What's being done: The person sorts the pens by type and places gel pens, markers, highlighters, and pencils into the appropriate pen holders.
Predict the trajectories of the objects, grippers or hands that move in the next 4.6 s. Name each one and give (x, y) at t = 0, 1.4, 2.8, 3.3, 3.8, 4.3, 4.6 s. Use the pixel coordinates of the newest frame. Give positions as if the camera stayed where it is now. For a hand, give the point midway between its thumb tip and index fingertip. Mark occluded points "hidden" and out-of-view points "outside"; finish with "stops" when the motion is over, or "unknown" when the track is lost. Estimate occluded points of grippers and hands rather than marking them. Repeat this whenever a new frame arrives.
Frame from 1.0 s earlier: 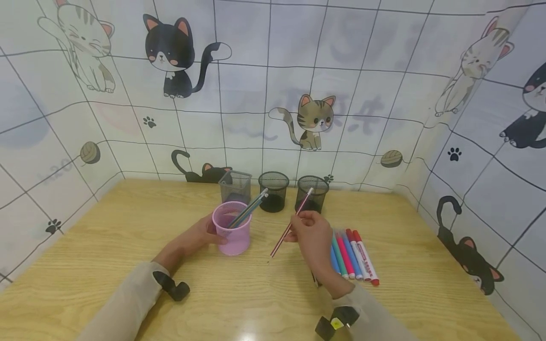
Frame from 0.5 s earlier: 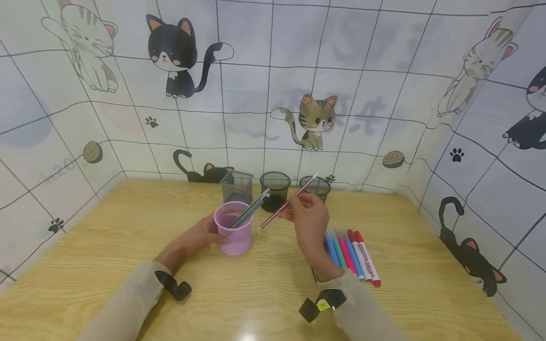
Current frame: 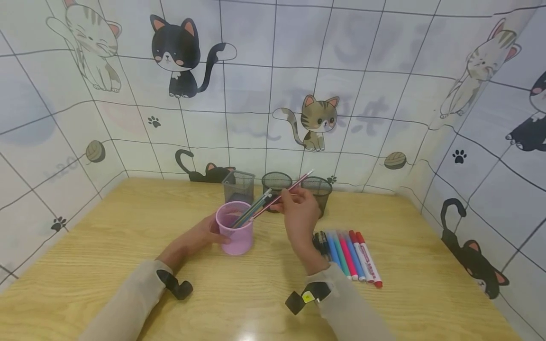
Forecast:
red striped pencil: (279, 197) (256, 208) stops
right hand: (288, 189) (264, 203) (265, 207) (280, 205) (310, 209) (317, 234) (316, 241)

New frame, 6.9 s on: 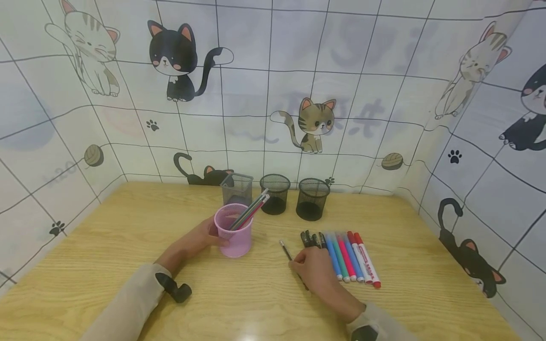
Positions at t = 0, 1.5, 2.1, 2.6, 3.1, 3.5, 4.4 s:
black striped pencil: (293, 264) (288, 207) (273, 200) (260, 207) (251, 211) stops
right hand: (295, 265) (290, 205) (276, 197) (268, 201) (261, 207) (261, 209) (266, 210)

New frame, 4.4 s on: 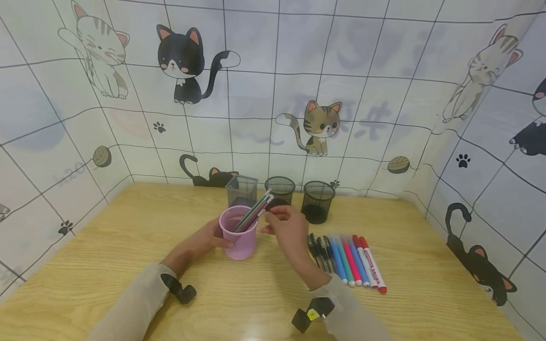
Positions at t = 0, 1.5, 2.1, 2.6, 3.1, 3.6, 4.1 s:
pink mesh pen holder: (239, 234) (239, 234) (227, 227) (223, 222) (209, 212) (198, 196) (200, 191)
left hand: (241, 230) (241, 230) (230, 222) (223, 220) (213, 211) (196, 198) (210, 207)
right hand: (271, 212) (323, 243) (320, 249) (318, 252) (314, 254) stops

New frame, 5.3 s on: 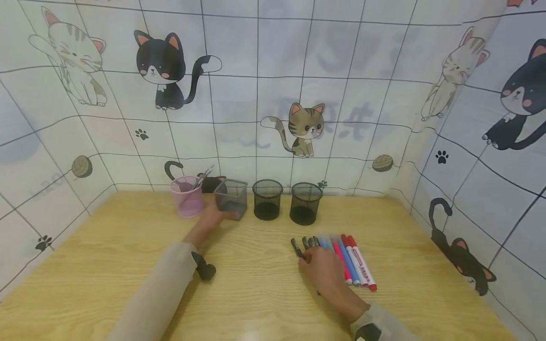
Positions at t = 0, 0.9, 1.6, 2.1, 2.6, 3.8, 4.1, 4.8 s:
gray square mesh pen holder: (231, 199) (235, 214) (247, 233) (254, 242) stops
black gel pen: (304, 262) (305, 256) (310, 251) (305, 236) (305, 216) (273, 220) (270, 226) (254, 232)
left hand: (232, 199) (238, 210) (250, 229) (257, 238) stops
right hand: (305, 259) (307, 254) (312, 242) (310, 226) (310, 211) (278, 216) (277, 217) (265, 209)

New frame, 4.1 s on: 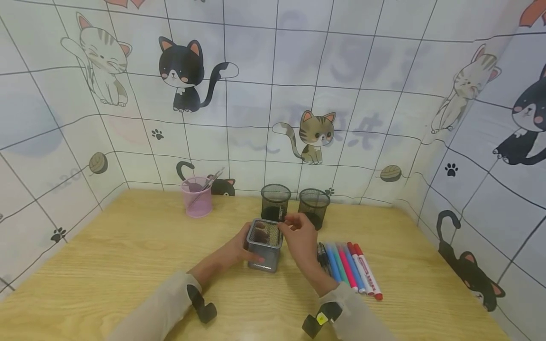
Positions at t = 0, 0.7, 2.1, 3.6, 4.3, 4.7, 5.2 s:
black gel pen: (277, 229) (262, 235) (271, 236) (272, 242) stops
right hand: (285, 221) (274, 213) (283, 226) (283, 229) (293, 229) (323, 242) (319, 251)

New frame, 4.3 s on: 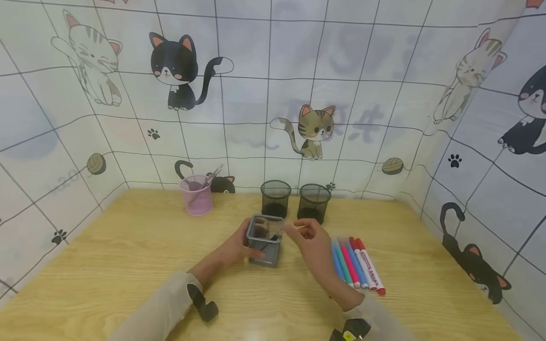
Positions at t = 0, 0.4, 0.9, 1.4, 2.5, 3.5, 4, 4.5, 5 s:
black gel pen: hidden (321, 267) (321, 267) (317, 269) (316, 271) (319, 214) (297, 210) (286, 221) (277, 227)
right hand: (293, 226) (324, 238) (320, 247) (318, 253) (312, 262) (328, 208) (306, 206) (292, 215) (288, 217)

